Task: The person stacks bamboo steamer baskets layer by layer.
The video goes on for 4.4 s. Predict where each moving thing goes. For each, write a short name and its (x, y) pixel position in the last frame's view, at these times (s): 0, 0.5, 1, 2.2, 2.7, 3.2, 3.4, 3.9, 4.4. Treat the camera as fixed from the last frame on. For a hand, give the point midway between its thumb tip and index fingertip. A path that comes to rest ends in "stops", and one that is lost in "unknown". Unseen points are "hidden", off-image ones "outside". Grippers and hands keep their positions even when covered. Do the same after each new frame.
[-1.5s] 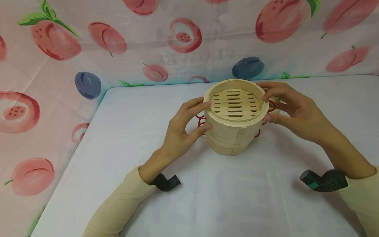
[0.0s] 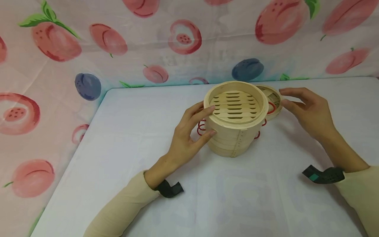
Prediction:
round woven bamboo steamer lid: (271, 101) (271, 101) (273, 101) (273, 99) (280, 83) (284, 63) (278, 62) (275, 60) (267, 64)
right hand: (282, 97) (278, 106) (272, 117) (277, 111) (291, 97) (300, 77) (292, 76) (291, 75) (288, 78)

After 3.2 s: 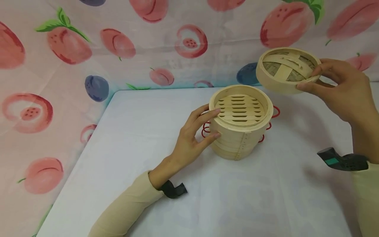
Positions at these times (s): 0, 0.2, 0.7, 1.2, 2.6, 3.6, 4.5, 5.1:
round woven bamboo steamer lid: (288, 68) (281, 67) (278, 65) (271, 69) (248, 94) (246, 98) stops
right hand: (304, 81) (297, 80) (295, 79) (292, 82) (276, 102) (272, 107) stops

